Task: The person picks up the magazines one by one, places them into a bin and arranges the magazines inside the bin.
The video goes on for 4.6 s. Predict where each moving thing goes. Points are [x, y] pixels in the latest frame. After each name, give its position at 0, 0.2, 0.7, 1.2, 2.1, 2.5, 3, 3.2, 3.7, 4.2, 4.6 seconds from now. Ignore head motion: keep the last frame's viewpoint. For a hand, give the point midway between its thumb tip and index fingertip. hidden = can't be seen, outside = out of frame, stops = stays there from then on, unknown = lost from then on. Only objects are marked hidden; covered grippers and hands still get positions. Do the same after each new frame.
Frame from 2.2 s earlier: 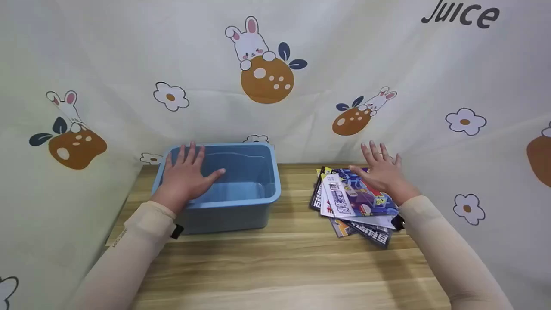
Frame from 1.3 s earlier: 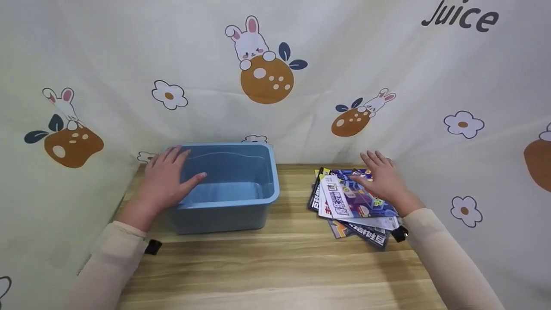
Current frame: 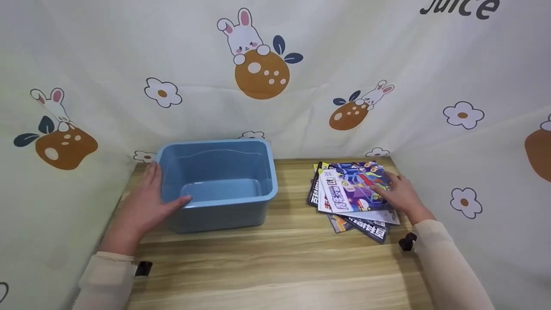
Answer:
colorful purple illustrated magazine: [356, 187] [356, 187] [356, 187] [359, 186] [352, 178] [341, 161] [316, 154] [305, 156] [281, 157] [257, 158] [239, 162]
right hand: [375, 182] [378, 185] [377, 188] [375, 186] [377, 175] [368, 161] [346, 151] [335, 151] [310, 149] [286, 148] [267, 150]

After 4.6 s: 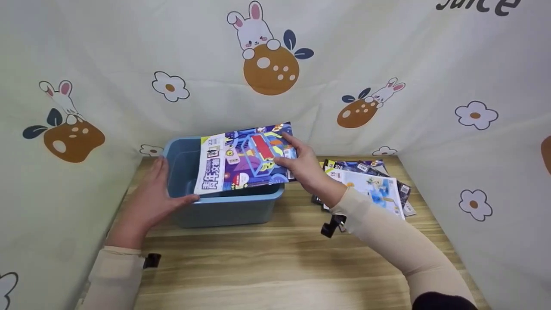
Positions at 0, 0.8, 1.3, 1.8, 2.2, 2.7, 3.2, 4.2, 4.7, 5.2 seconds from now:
colorful purple illustrated magazine: [246, 158] [224, 165] [218, 168] [224, 170] [223, 172] [231, 184] stops
right hand: [274, 147] [252, 151] [243, 154] [239, 157] [236, 159] [235, 160] [259, 159] [358, 185] [375, 189] [385, 191]

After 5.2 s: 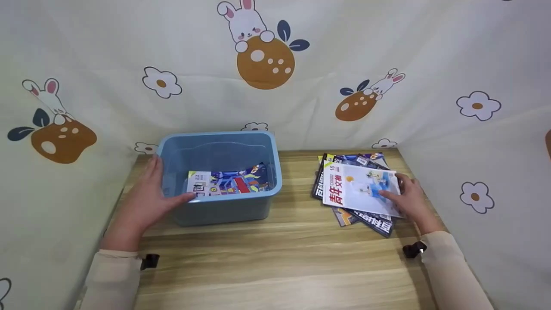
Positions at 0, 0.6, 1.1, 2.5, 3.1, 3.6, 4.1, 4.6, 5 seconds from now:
white magazine with red title: [362, 189] [361, 189] [362, 189] [362, 177] [349, 166] [338, 158] [326, 151] [301, 147] [284, 148]
right hand: [384, 185] [383, 189] [380, 191] [383, 177] [371, 167] [363, 159] [351, 151] [329, 146] [312, 146]

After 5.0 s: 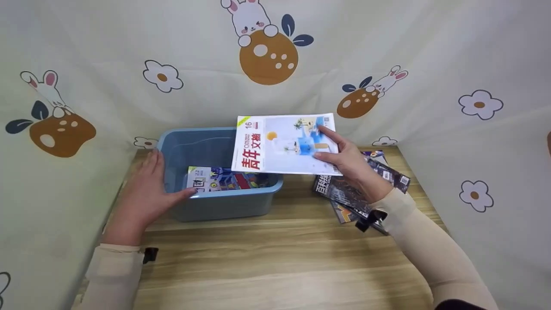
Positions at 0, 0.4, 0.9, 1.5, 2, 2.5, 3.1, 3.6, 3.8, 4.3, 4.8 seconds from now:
white magazine with red title: [286, 145] [266, 148] [242, 156] [220, 159] [216, 160] [217, 162] [227, 178] stops
right hand: [313, 142] [292, 144] [266, 150] [244, 152] [236, 152] [234, 154] [242, 147] [301, 151] [325, 156] [371, 165] [385, 176]

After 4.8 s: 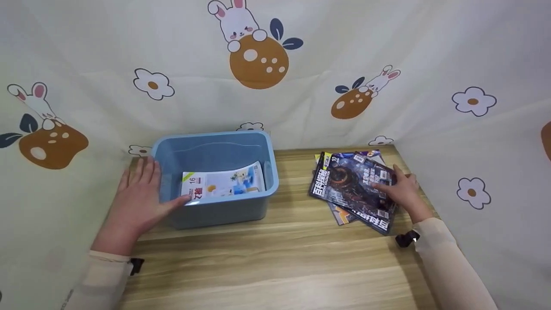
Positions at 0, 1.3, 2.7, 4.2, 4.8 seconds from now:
dark magazine with orange ring artwork: [351, 185] [351, 184] [348, 183] [346, 158] [330, 149]
right hand: [382, 176] [372, 188] [372, 180] [370, 160] [355, 149]

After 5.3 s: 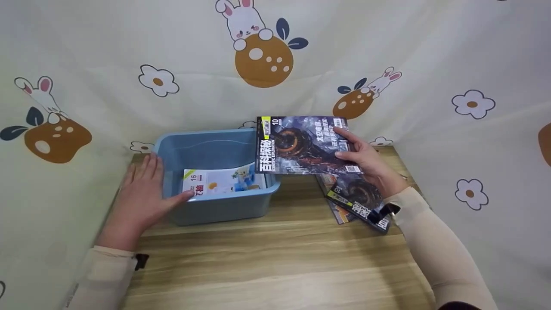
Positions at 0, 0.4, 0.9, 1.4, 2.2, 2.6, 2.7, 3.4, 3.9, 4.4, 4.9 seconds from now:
dark magazine with orange ring artwork: [306, 146] [279, 145] [255, 149] [236, 155] [216, 159] [214, 161] [214, 161] [223, 171] stops
right hand: [331, 144] [306, 141] [279, 142] [260, 145] [239, 149] [237, 151] [236, 151] [248, 146] [289, 157] [333, 175] [361, 178]

